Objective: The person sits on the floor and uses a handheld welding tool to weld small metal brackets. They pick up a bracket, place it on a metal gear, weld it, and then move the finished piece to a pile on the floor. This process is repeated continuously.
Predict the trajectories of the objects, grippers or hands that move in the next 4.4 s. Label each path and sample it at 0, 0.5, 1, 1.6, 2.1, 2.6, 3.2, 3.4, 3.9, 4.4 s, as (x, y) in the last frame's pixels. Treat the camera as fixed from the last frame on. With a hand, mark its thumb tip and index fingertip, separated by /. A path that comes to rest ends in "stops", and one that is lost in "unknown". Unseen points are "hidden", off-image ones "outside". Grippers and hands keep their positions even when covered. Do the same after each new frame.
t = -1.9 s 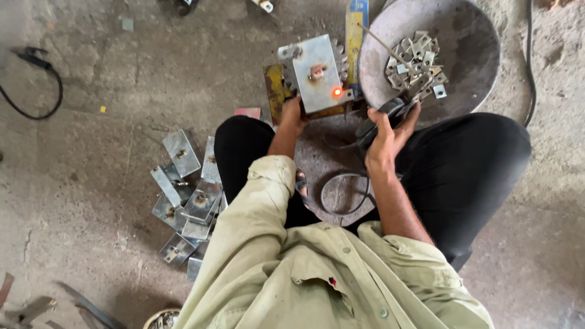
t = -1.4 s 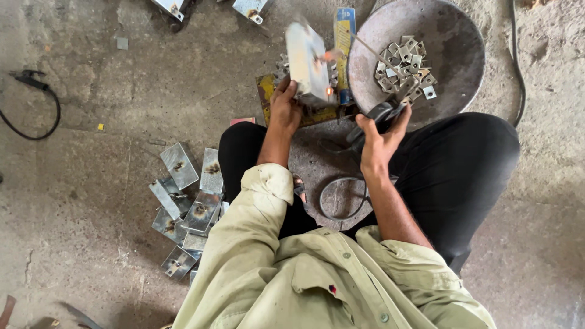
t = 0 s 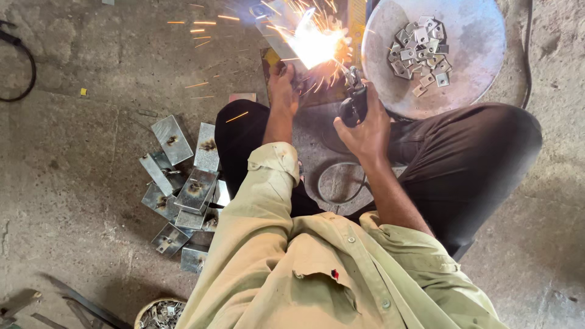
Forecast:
black welding electrode holder: (354, 99) (355, 99) (358, 99) (391, 103) (394, 102) (384, 125) (382, 136) (381, 131) (392, 119) (404, 117)
rectangular steel bracket: (289, 33) (288, 37) (291, 35) (291, 41) outside outside stops
rectangular steel bracket: (207, 146) (207, 146) (207, 146) (207, 146) (207, 146) (207, 146) (207, 146) (207, 146) (216, 116) (249, 23)
left hand: (291, 64)/(286, 57) (291, 65)/(285, 56) (291, 65)/(287, 55) (291, 64)/(287, 56) (294, 29)/(293, 12) (215, 6)/outside (230, 197)/(219, 192) (243, 152)/(228, 154) (227, 110)/(225, 111) (242, 28)/(239, 14)
right hand: (337, 119)/(366, 79) (338, 119)/(368, 80) (342, 118)/(367, 82) (368, 106)/(408, 86) (368, 109)/(402, 90) (364, 127)/(398, 107) (381, 124)/(405, 98) (379, 121)/(402, 95) (376, 121)/(404, 97) (388, 120)/(419, 96)

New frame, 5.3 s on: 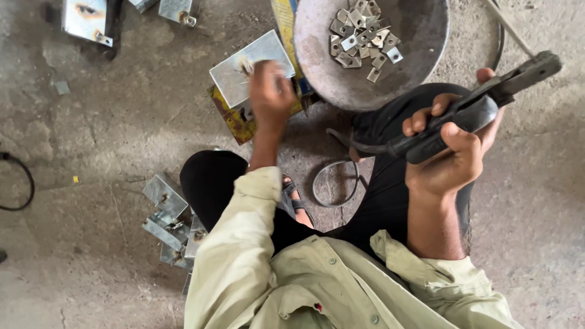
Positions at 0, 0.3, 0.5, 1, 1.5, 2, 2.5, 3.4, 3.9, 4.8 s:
black welding electrode holder: (466, 117) (476, 108) (488, 102) (468, 113) (326, 144) (283, 152) (285, 147) (284, 141) (277, 146) (318, 120)
small metal tab with hole: hidden hidden hidden (337, 59) (228, 108) (234, 108) (237, 106) hidden hidden (242, 109)
left hand: (279, 72)/(278, 64) (353, 55)/(354, 30) (357, 43)/(352, 25) (336, 58)/(327, 60) (227, 111)/(230, 111) (231, 113)/(236, 114) (234, 112)/(235, 110) (244, 111)/(242, 109) (242, 109)/(243, 113) (217, 95)/(209, 97)
right hand: (447, 129)/(486, 73) (462, 120)/(490, 74) (476, 117)/(498, 71) (449, 130)/(479, 82) (306, 162)/(329, 124) (266, 172)/(281, 135) (267, 166)/(285, 128) (270, 162)/(285, 127) (267, 167)/(278, 128) (298, 135)/(329, 101)

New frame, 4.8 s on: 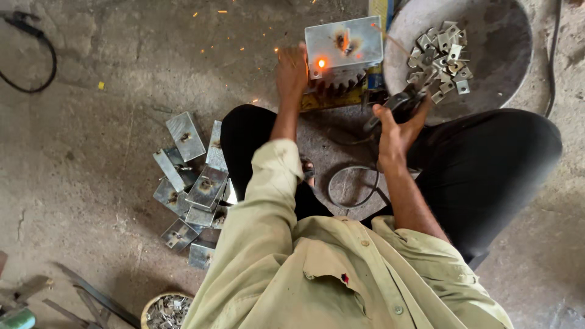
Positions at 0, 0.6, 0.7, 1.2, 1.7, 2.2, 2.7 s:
black welding electrode holder: (402, 101) (408, 97) (411, 98) (418, 100) (379, 104) stops
rectangular steel bracket: (344, 44) (337, 58) (341, 63) (332, 28) (317, 38) stops
small metal tab with hole: (316, 73) (341, 97) (352, 100) hidden hidden hidden hidden
left hand: (302, 49)/(290, 50) (302, 63)/(307, 69) (309, 71)/(319, 76) (319, 62)/(319, 53) (315, 70)/(316, 65) stops
right hand: (377, 108)/(419, 87) (385, 105)/(426, 81) (388, 101)/(428, 79) (389, 112)/(442, 85) (361, 121)/(398, 82) (360, 121)/(396, 86) (361, 121)/(400, 87)

